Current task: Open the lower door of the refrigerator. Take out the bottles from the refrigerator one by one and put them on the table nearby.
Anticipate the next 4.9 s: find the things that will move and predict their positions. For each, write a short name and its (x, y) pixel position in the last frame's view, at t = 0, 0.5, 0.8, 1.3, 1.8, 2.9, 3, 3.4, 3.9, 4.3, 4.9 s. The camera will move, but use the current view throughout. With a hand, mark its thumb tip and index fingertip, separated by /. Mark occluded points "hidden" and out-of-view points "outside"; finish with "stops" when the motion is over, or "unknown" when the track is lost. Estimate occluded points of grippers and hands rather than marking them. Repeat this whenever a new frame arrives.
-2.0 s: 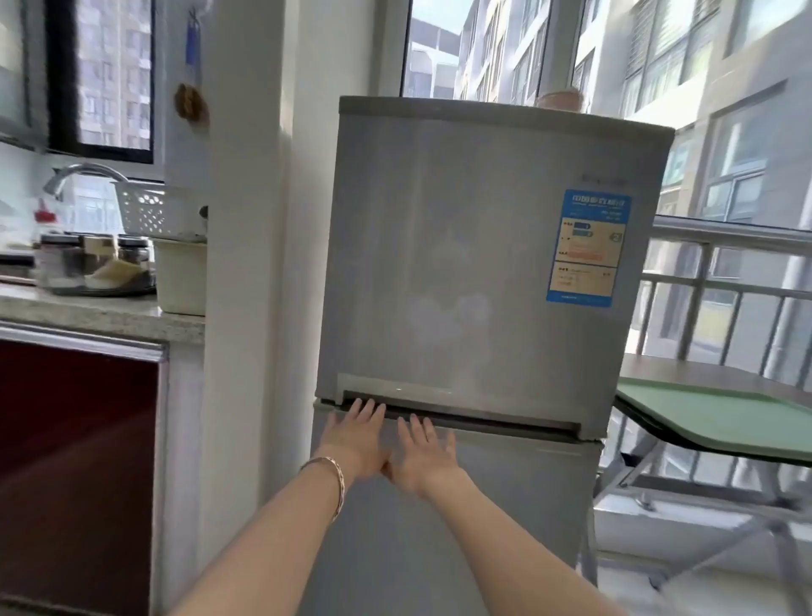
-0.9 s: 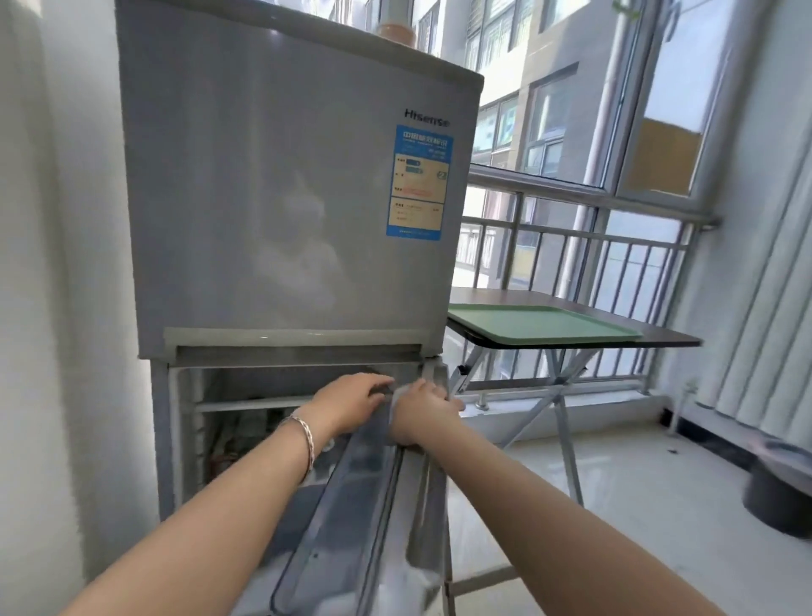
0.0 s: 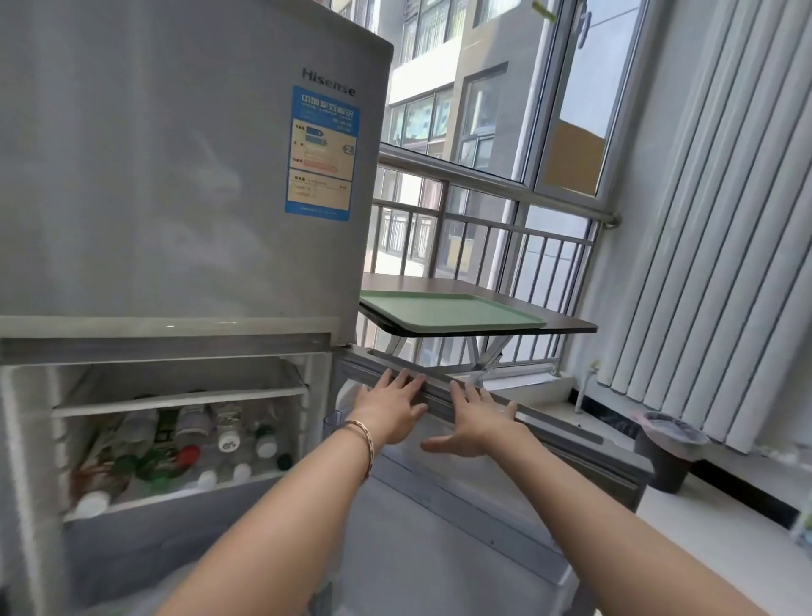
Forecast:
grey lower refrigerator door: (469, 508) (421, 489) stops
pale drink bottle with white cap and green neck band: (264, 434) (264, 434) (264, 434) (262, 433) (277, 425) (379, 280) (402, 261) (420, 249) (391, 255) stops
left hand: (424, 403)/(420, 371) (275, 418)/(274, 410) (235, 432)/(229, 428) (239, 433)/(231, 433) (236, 446)/(235, 439) (393, 279)/(369, 249) (399, 246)/(375, 240) (410, 259)/(413, 268) (396, 277)/(384, 268) (368, 295)/(369, 297) (223, 415)/(220, 419)
right hand: (420, 440)/(455, 377) (282, 422)/(292, 401) (255, 458)/(259, 446) (249, 470)/(250, 457) (276, 440)/(271, 420) (355, 336)/(385, 302) (379, 310)/(397, 285) (409, 291)/(403, 277) (391, 291)/(399, 276) (379, 297)/(373, 299) (240, 434)/(238, 437)

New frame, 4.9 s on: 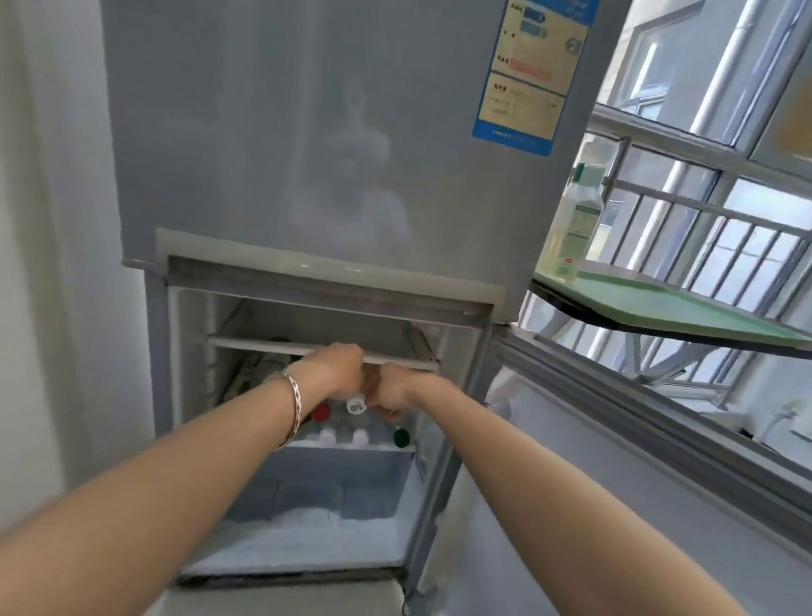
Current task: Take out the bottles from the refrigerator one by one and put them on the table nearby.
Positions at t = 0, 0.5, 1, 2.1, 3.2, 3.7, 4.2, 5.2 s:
clear bottle with yellow label: (358, 400) (355, 384) (378, 390) (585, 219) (624, 225) stops
red-capped water bottle: (322, 406) (322, 406) (322, 406) (322, 406) (322, 406) (322, 406) (322, 406) (338, 392)
left hand: (358, 378)/(353, 381) (337, 390)/(329, 390) (338, 395)/(334, 388) (637, 192)/(593, 148) (642, 237)/(627, 255) (519, 268)/(510, 272) (344, 377)/(338, 384) (333, 409)/(329, 379)
right hand: (371, 402)/(370, 405) (345, 426)/(344, 396) (373, 396)/(369, 381) (528, 278)/(608, 231) (617, 253)/(653, 232) (534, 274)/(525, 278) (335, 405)/(338, 397) (342, 395)/(337, 382)

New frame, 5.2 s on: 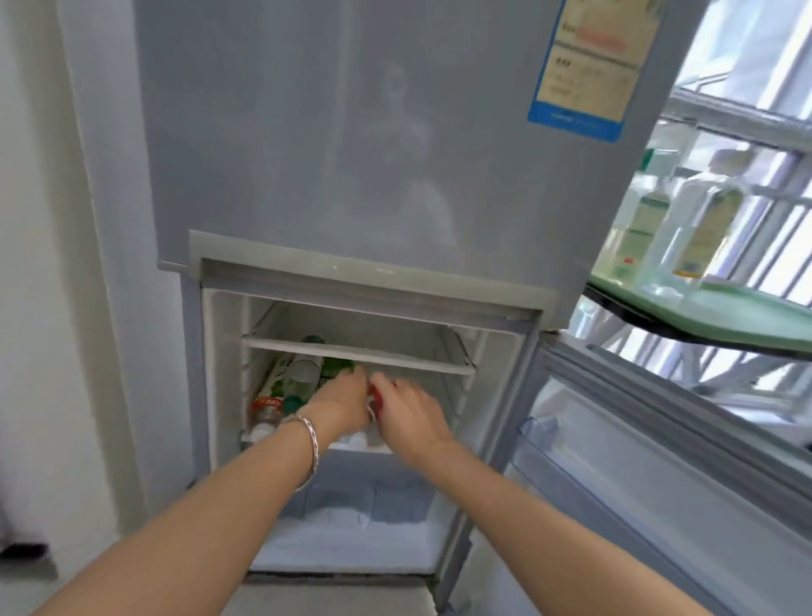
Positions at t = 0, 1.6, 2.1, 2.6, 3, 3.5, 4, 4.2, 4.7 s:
red-capped water bottle: (376, 401) outside (778, 216) (799, 208) stops
large green-capped water bottle: (302, 376) (302, 376) (302, 376) (302, 376) (302, 376) (302, 376) (301, 374) (307, 377) (381, 459)
left hand: (370, 416)/(366, 383) outside (811, 260)/(762, 279) (725, 270)/(707, 234) (522, 343)/(507, 304) (304, 397)/(304, 400) (280, 412)/(282, 413) (285, 407)/(289, 391) (425, 407)/(420, 385)
right hand: (379, 402)/(374, 387) (778, 285)/(784, 266) (752, 279)/(755, 274) (693, 281)/(729, 220) (501, 339)/(501, 293) (306, 418)/(301, 405) (287, 414)/(280, 403) (306, 399)/(298, 374) (396, 374)/(406, 331)

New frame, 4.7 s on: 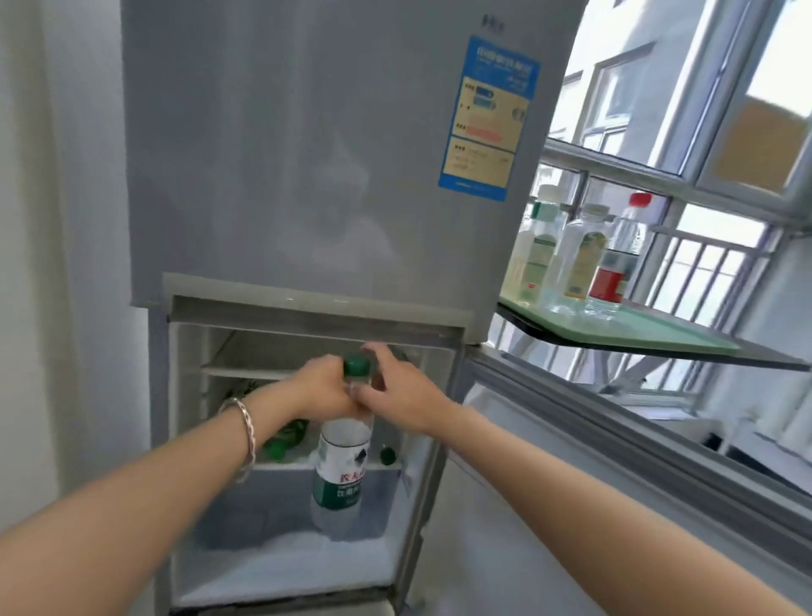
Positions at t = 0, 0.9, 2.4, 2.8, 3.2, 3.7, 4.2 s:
large green-capped water bottle: (343, 455) (591, 247) (561, 261) stops
large pale drink bottle with red label: (251, 398) (251, 398) (251, 398) (250, 416) (246, 424) (248, 423) (365, 431)
left hand: (379, 415)/(374, 398) (594, 259)/(588, 279) (257, 442)/(256, 442) (220, 455)/(221, 447) unknown
right hand: (355, 389)/(362, 354) (572, 280)/(590, 275) (262, 466)/(256, 447) unknown

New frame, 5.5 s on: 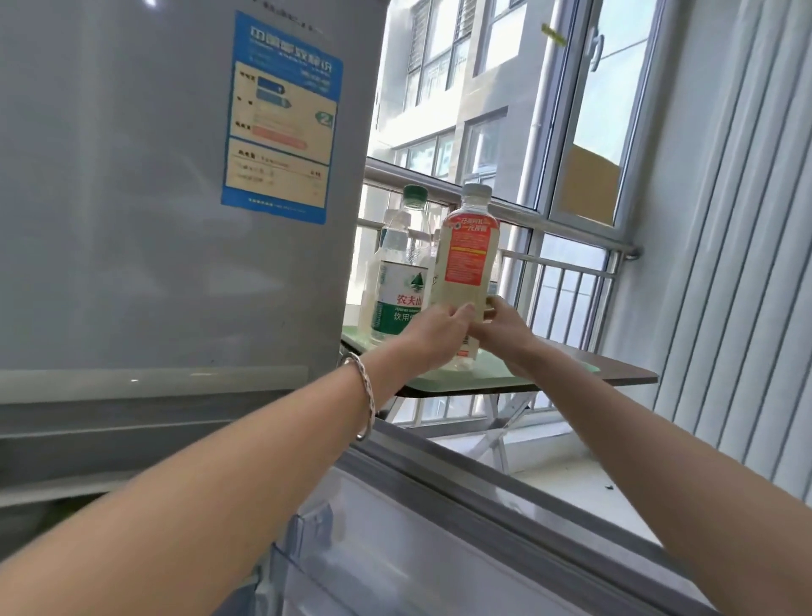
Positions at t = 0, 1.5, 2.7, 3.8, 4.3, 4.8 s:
green plum tea bottle: hidden (6, 569) outside (539, 278) (511, 301) (487, 327)
left hand: (474, 303)/(467, 308) outside outside/(90, 569) (548, 259)/(536, 267) (539, 312)/(526, 327) (389, 323)/(383, 328)
right hand: (449, 324)/(461, 309) outside (70, 560)/(59, 527) (527, 296)/(544, 279) (498, 322)/(515, 298) (421, 317)/(413, 316)

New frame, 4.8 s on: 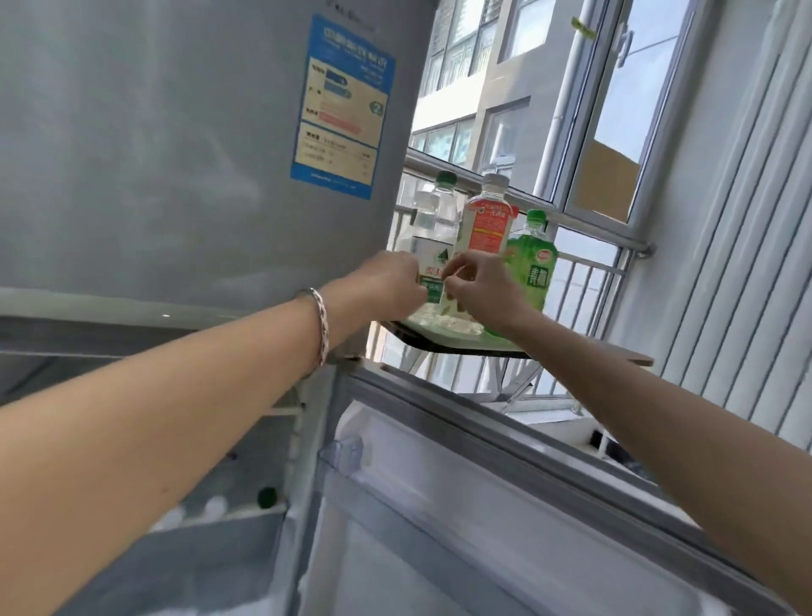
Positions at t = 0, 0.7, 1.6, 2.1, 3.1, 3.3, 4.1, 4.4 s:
white-capped water bottle with red and white label: (174, 512) (174, 512) (161, 471) (296, 395) (451, 254) (455, 253) (461, 256) (461, 256)
left hand: (424, 286)/(417, 292) (119, 489)/(111, 494) (133, 488)/(135, 457) (319, 390)/(313, 354) (487, 244)/(446, 197) (485, 264)/(446, 193) (193, 486)/(185, 479) (191, 490)/(186, 474)
right hand: (449, 285)/(442, 283) (167, 500)/(163, 504) (173, 477)/(169, 443) (311, 321)/(301, 273) (476, 207)/(478, 218) (487, 202)/(495, 210) (220, 501)/(231, 502) (206, 530)/(211, 501)

